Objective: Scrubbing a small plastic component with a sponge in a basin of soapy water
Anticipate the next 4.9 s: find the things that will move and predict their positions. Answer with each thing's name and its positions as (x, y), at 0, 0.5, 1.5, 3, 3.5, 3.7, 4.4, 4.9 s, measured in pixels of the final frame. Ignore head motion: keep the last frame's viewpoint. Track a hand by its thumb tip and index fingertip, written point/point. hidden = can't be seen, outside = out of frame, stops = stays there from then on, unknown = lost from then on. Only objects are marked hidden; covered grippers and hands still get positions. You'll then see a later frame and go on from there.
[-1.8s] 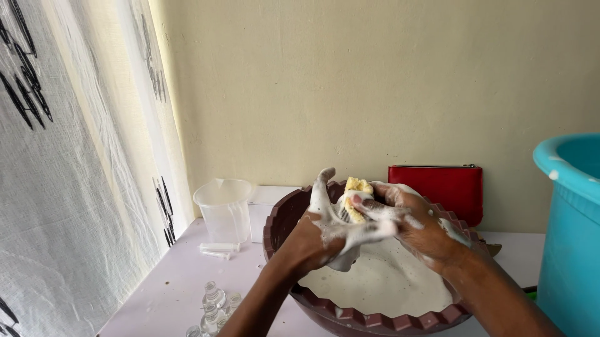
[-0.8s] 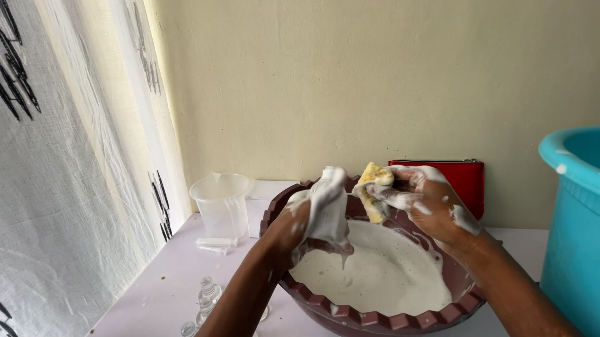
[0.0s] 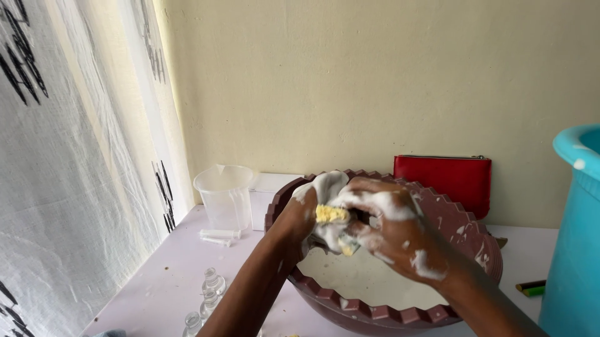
clear ribbed bottle: (330, 211) (331, 215) (337, 213) (334, 218) (334, 207) (332, 209) (331, 205) (331, 196)
yellow and green sponge: (337, 222) (344, 198) (344, 226) (352, 201) (362, 195) (352, 205) (366, 194) (361, 206)
left hand: (340, 183)/(350, 182) (313, 188)/(327, 215) (326, 185)/(351, 180) (345, 195)/(359, 197) (347, 179)/(353, 190) (345, 179)/(353, 185) (337, 172)/(339, 186) (323, 162)/(334, 168)
right hand: (338, 216)/(336, 206) (351, 201)/(353, 185) (347, 229)/(343, 208) (360, 199)/(368, 194) (361, 200)/(374, 181) (349, 205)/(343, 198) (365, 198)/(376, 179) (367, 219)/(375, 182)

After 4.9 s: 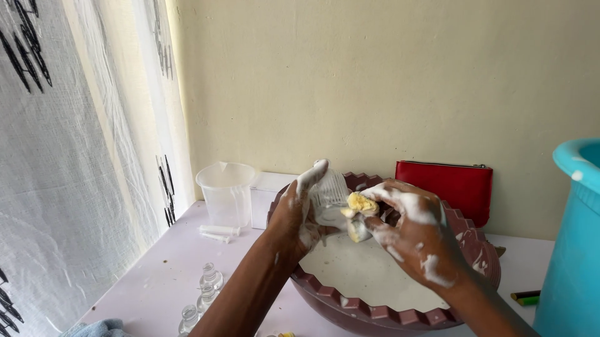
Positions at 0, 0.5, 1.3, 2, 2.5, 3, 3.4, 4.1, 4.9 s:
clear ribbed bottle: (331, 198) (315, 204) (311, 201) (313, 203) (333, 207) (334, 203) (340, 214) stops
yellow and green sponge: (360, 210) (370, 228) (350, 239) (366, 222) (346, 200) (332, 235) (354, 199) (358, 219) (381, 190)
left hand: (325, 165)/(335, 171) (308, 168)/(323, 190) (293, 169)/(314, 190) (287, 177)/(315, 189) (333, 167)/(345, 191) (325, 178)/(341, 167) (338, 181)/(351, 171) (358, 194)/(356, 177) (353, 190)/(364, 181)
right hand: (366, 223)/(376, 187) (375, 223)/(360, 206) (364, 237)/(349, 216) (387, 213)/(362, 202) (357, 202)/(353, 191) (339, 242)/(332, 220) (359, 212)/(355, 197) (361, 224)/(355, 212) (376, 199)/(373, 186)

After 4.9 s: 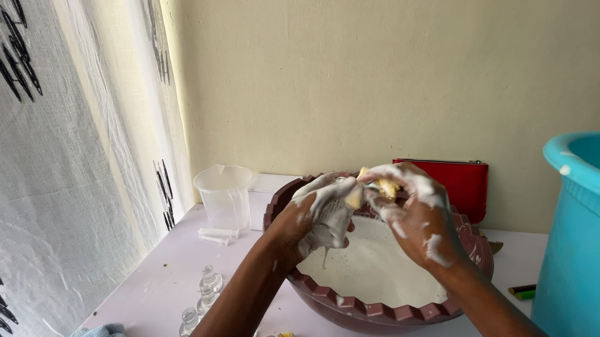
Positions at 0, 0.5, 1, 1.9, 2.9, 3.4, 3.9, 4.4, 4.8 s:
clear ribbed bottle: (335, 213) (333, 209) (330, 210) (318, 212) (319, 208) (318, 208) stops
yellow and green sponge: (374, 188) (373, 207) (368, 217) (365, 213) (353, 214) (349, 231) (351, 276) (357, 208) (354, 230)
left hand: (346, 188)/(357, 180) (334, 200)/(323, 179) (331, 193)/(333, 198) (330, 178)/(336, 185) (322, 173)/(331, 189) (318, 172)/(326, 191) (310, 169)/(328, 187) stops
right hand: (370, 196)/(366, 184) (372, 231)/(377, 182) (373, 212)/(369, 202) (360, 205)/(356, 199) (350, 202)/(349, 200) (337, 215)/(341, 213) (356, 262)/(344, 257) (364, 204)/(353, 205) (362, 219)/(356, 222)

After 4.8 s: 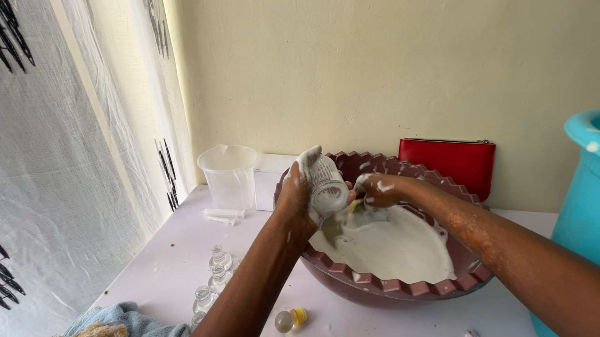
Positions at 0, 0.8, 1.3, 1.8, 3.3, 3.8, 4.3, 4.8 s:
clear ribbed bottle: (327, 187) (330, 186) (324, 184) (324, 185) (327, 187) (338, 194) stops
yellow and green sponge: (361, 211) (384, 253) (376, 193) (379, 213) (345, 156) (348, 177) (354, 199) (353, 200)
left hand: (323, 152)/(337, 168) (325, 151)/(333, 171) (318, 148)/(335, 161) (320, 147)/(334, 162) (322, 150)/(331, 167) (327, 167)/(334, 158) (320, 155)/(340, 152) (330, 167)/(345, 159)
right hand: (369, 200)/(363, 202) (385, 249)/(374, 250) (383, 182)/(376, 190) (380, 201)/(385, 204) (343, 164)/(333, 151) (365, 182)/(353, 175) (370, 209)/(348, 189) (347, 205)/(339, 194)

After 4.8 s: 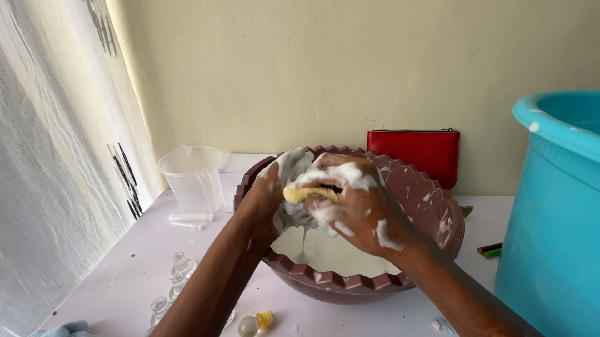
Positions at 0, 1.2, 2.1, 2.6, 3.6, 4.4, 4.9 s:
clear ribbed bottle: (297, 189) (287, 182) (300, 189) (296, 187) (291, 185) (297, 189) (309, 178)
yellow and green sponge: (309, 195) (284, 211) (299, 164) (286, 170) (283, 172) (300, 172) (318, 152)
left hand: (289, 162)/(307, 152) (255, 137)/(305, 163) (281, 124)/(337, 169) (281, 124)/(314, 171) (270, 121)/(303, 166) (289, 118)/(289, 170) (305, 129)/(331, 163)
right hand: (303, 200)/(294, 189) (290, 214)/(270, 203) (315, 218)/(313, 183) (320, 199)/(305, 201) (309, 203)/(289, 184) (303, 204)/(295, 189) (316, 198)/(310, 142)

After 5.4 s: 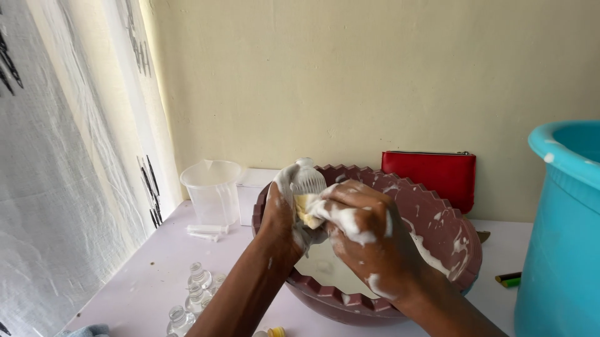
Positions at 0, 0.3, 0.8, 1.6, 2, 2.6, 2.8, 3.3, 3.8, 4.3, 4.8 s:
clear ribbed bottle: (308, 195) (324, 203) (325, 205) (326, 209) (319, 202) (316, 203) (323, 200) (320, 205) (325, 207) (320, 207) (310, 202)
yellow and green sponge: (308, 210) (340, 186) (337, 191) (345, 194) (331, 203) (330, 202) (333, 216) (330, 214) (343, 197) (347, 194) (331, 222)
left hand: (298, 166)/(317, 186) (312, 172)/(334, 193) (320, 164)/(337, 188) (323, 167)/(346, 193) (305, 174)/(324, 162) (317, 163)/(330, 184) (326, 172)/(326, 168) (308, 171)/(325, 179) (314, 168)/(329, 183) (313, 169)/(322, 184) (301, 150)/(316, 182)
right hand: (328, 221)/(327, 211) (348, 192)/(344, 177) (340, 197)/(333, 191) (344, 200)/(330, 186) (340, 203)/(331, 206) (346, 214)/(337, 204) (333, 202)/(335, 217) (347, 196)/(347, 204) (353, 197)/(349, 200) (344, 194)/(342, 196) (321, 226)/(319, 218)

